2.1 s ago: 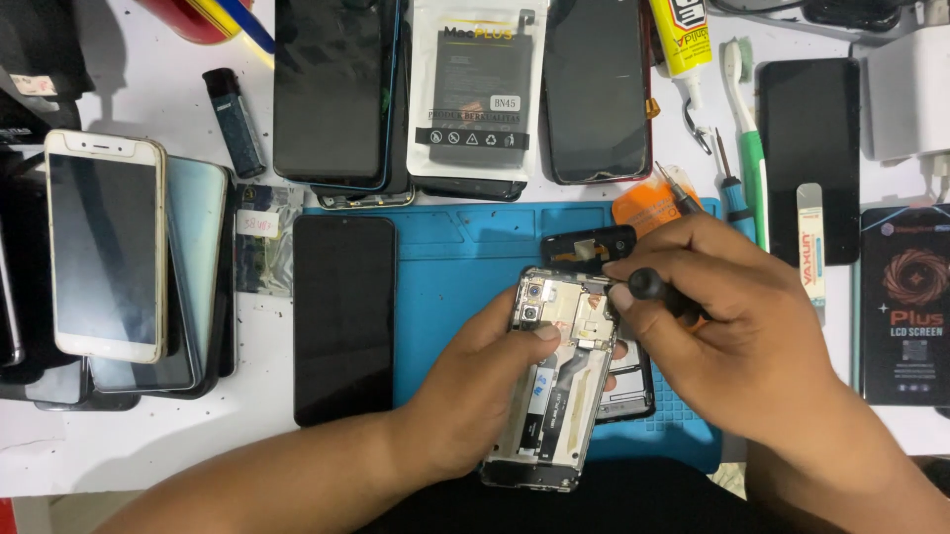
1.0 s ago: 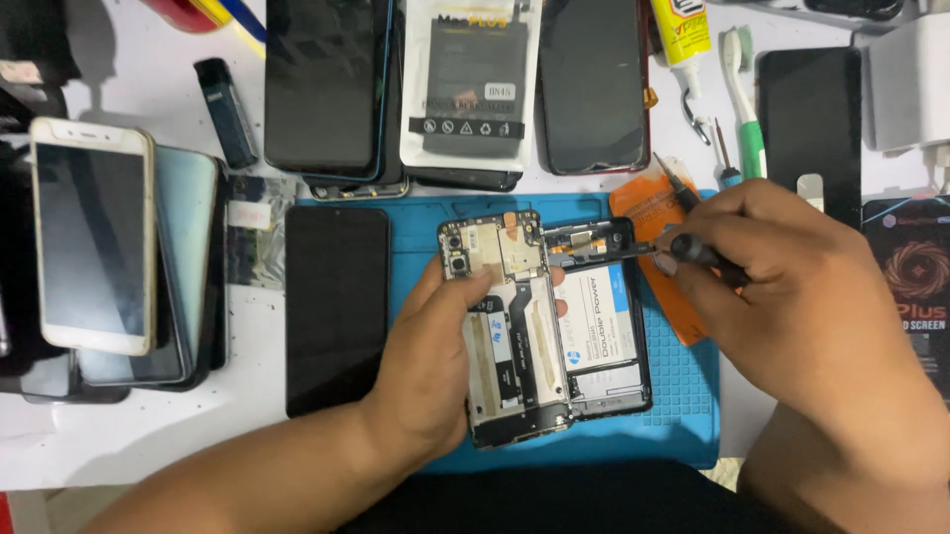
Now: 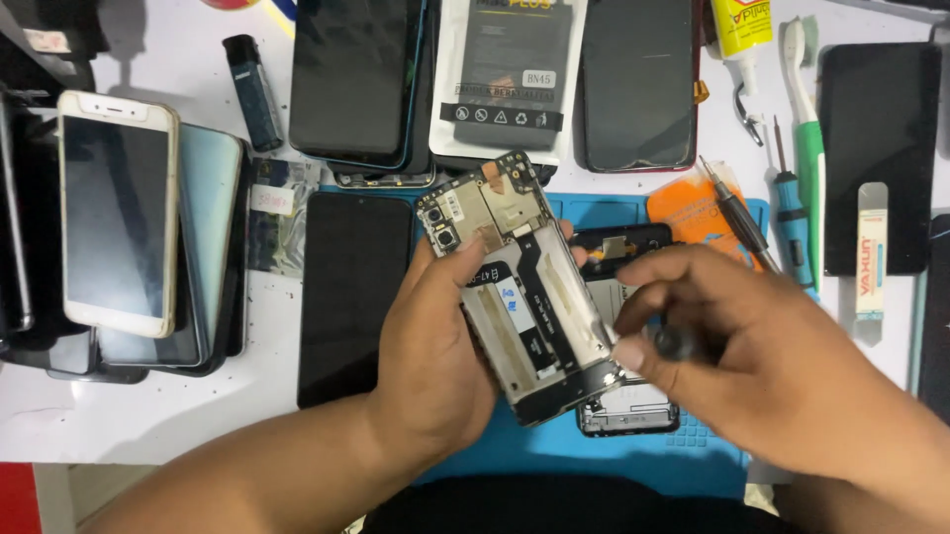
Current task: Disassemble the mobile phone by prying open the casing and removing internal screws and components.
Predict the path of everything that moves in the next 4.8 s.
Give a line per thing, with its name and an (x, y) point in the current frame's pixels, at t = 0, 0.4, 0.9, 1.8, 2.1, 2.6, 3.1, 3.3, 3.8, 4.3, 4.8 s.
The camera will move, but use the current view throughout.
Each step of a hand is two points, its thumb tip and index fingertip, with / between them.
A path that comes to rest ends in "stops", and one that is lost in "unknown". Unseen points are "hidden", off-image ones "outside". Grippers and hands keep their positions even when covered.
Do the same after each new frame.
opened phone body with exposed circuit board: (517, 288) (608, 236) (631, 405) (583, 337) (590, 342) (592, 339) (612, 344) (605, 344) (610, 331) stops
black screwdriver with yellow markings: (668, 343) (840, 201) (752, 248) (730, 225) (728, 226) (734, 222) outside (915, 261) (858, 254) (798, 244) (770, 262)
left hand: (477, 235)/(501, 179) (442, 226)/(521, 201) (622, 366)/(600, 330) (570, 337)/(521, 194) (573, 355)/(533, 221) (574, 360)/(524, 226) (581, 308)/(588, 235) (568, 310)/(581, 243) (571, 304)/(578, 235) stops
right hand: (629, 353)/(626, 287) (757, 222)/(733, 192) (670, 277)/(653, 233) (728, 233)/(725, 205) (726, 235)/(721, 205) (737, 234)/(725, 197) outside/(841, 217) (869, 266)/(845, 184) (794, 287)/(936, 148) (752, 270)/(851, 162) (725, 289)/(759, 219)

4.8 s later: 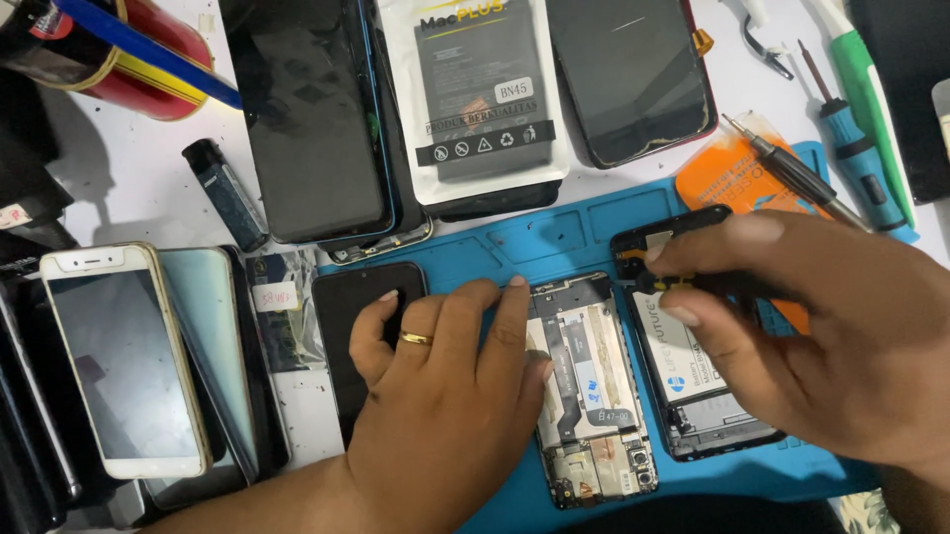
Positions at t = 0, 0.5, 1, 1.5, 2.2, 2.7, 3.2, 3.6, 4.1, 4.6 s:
black screwdriver with yellow markings: (720, 283) (664, 314) (682, 323) (703, 310) (702, 326) (724, 313) (678, 312) (678, 309) (705, 267) (594, 290)
left hand: (541, 361)/(521, 290) (540, 365)/(520, 295) (543, 366)/(523, 293) (549, 359)/(509, 305) (550, 363)/(506, 316) (549, 361)/(507, 318) (550, 366)/(506, 318) (550, 366)/(506, 321) (551, 371)/(506, 319) (546, 367)/(499, 325)
right hand: (682, 320)/(695, 239) (709, 347)/(617, 335) (656, 344)/(633, 285) (717, 322)/(660, 272) (698, 348)/(684, 287) (719, 312)/(679, 301) (703, 366)/(669, 290) (707, 364)/(683, 307) (709, 305)/(710, 152) (620, 317)/(587, 218)

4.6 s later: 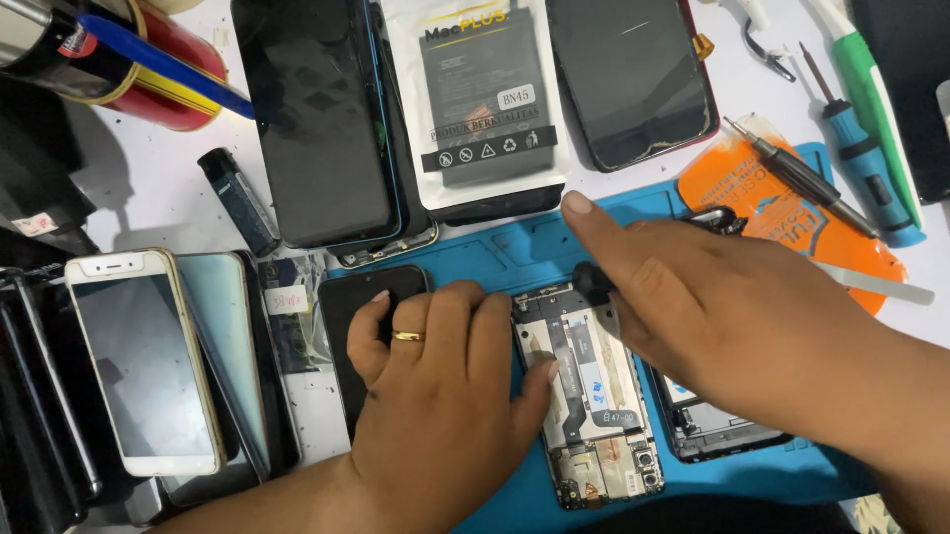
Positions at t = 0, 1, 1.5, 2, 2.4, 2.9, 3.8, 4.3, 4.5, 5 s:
black screwdriver with yellow markings: (594, 282) (578, 286) (577, 288) (730, 221) (758, 184) (813, 266) (612, 328) (613, 346) (609, 367) (608, 313)
left hand: (548, 358)/(500, 318) (550, 358)/(505, 318) (544, 363)/(533, 296) (548, 366)/(535, 298) (547, 367)/(535, 300) (549, 367)/(533, 298) (546, 362)/(531, 296) stops
right hand: (621, 310)/(584, 210) (606, 310)/(571, 217) (616, 316)/(573, 227) (739, 258)/(721, 114) (756, 215)/(753, 87) (822, 261)/(746, 196) (638, 383)/(644, 323) (568, 381)/(603, 336) (597, 387)/(579, 324) (605, 349)/(576, 327)

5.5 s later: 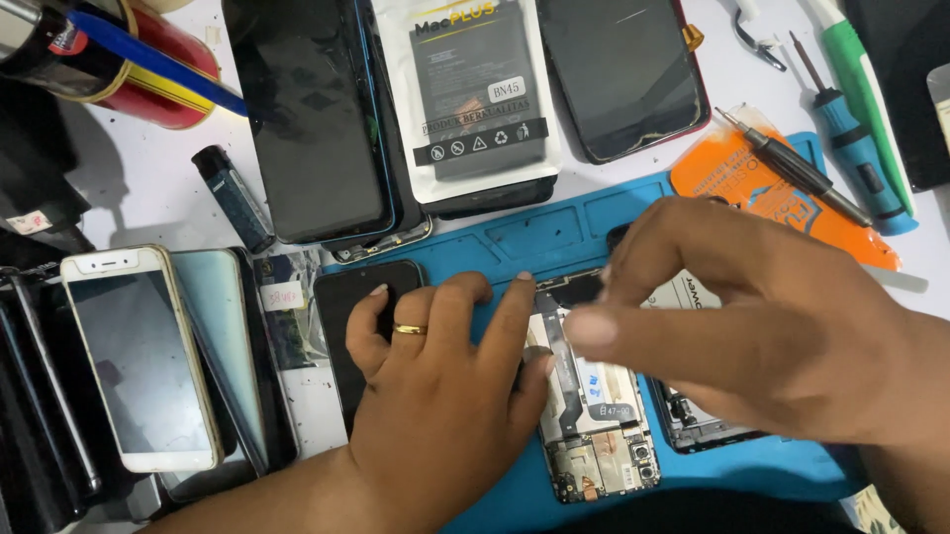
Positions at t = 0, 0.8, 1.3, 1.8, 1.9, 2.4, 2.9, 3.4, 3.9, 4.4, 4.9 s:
black screwdriver with yellow markings: (597, 312) (588, 319) (661, 335) (545, 330) (539, 338) (537, 330) (536, 323) (733, 200) (756, 279) (615, 296) (635, 273)
left hand: (541, 351)/(524, 289) (543, 348)/(524, 289) (543, 351)/(525, 288) (538, 348)/(518, 295) (539, 345)/(517, 292) (539, 339)/(518, 289) (540, 347)/(510, 300) (544, 356)/(523, 286) (543, 351)/(503, 293) (546, 351)/(498, 298) (544, 351)/(497, 307)
right hand: (639, 330)/(589, 319) (618, 385)/(615, 327) (681, 350)/(621, 290) (587, 315)/(519, 275) (585, 306)/(505, 287) (564, 313)/(481, 288) (591, 324)/(516, 250) (730, 232)/(711, 87) (680, 300)/(700, 192) (595, 319)/(604, 251) (594, 275)/(535, 304)

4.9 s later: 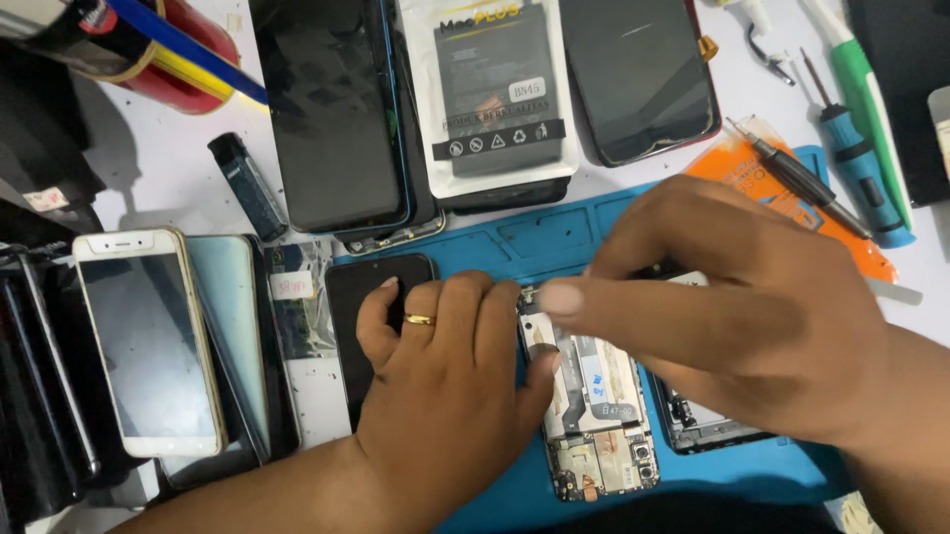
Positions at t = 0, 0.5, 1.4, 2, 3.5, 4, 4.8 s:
black screwdriver with yellow markings: (653, 273) (642, 263) (609, 284) (612, 305) (598, 301) (679, 266) (596, 290)
right hand: (610, 274)/(556, 299) (565, 300)/(533, 289) (591, 344)/(569, 311) (605, 343)/(607, 303) (623, 329)/(599, 316) (659, 298)/(719, 152) (611, 311)/(607, 266)

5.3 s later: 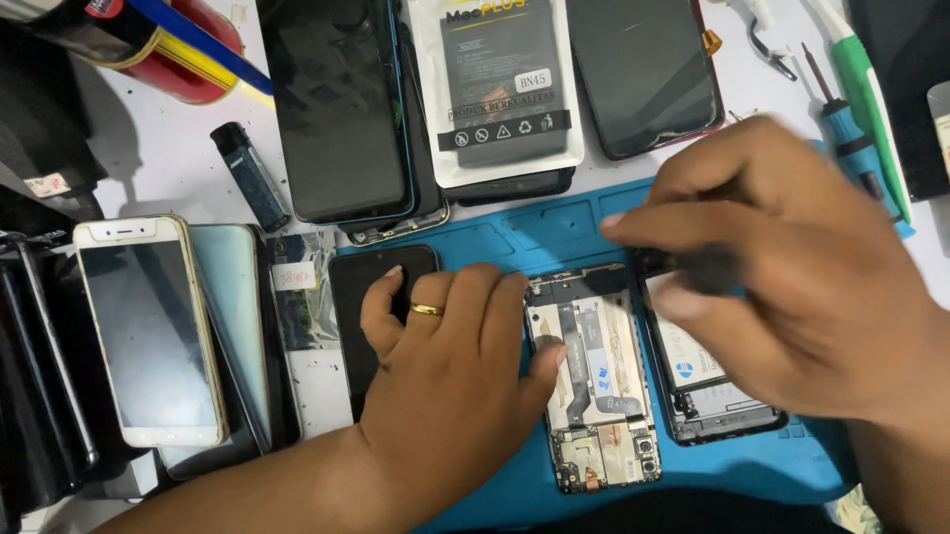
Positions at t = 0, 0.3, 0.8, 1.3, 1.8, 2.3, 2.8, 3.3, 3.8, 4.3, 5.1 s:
opened phone body with exposed circuit board: (594, 377) (594, 381) (592, 383) (594, 385) (592, 391) (596, 405) (594, 387) stops
black screwdriver with yellow markings: (704, 267) (648, 284) (593, 306) (573, 312) hidden hidden hidden (646, 267) (621, 287) (599, 304) (635, 246)
left hand: (559, 352)/(516, 290) (563, 355)/(515, 293) (561, 355)/(513, 293) (560, 351)/(513, 295) (557, 335)/(514, 297) (534, 318)/(511, 320) (554, 338)/(515, 302) (560, 347)/(510, 314) (563, 344)/(513, 316) (563, 345)/(517, 311) (561, 351)/(510, 320)
right hand: (658, 296)/(619, 227) (616, 315)/(644, 209) (591, 327)/(596, 263) (585, 330)/(584, 277) (588, 349)/(552, 327) (573, 365)/(486, 353) (592, 333)/(519, 326) (625, 298)/(549, 285) (585, 332)/(566, 307) (612, 317)/(558, 302) (649, 281)/(605, 179)

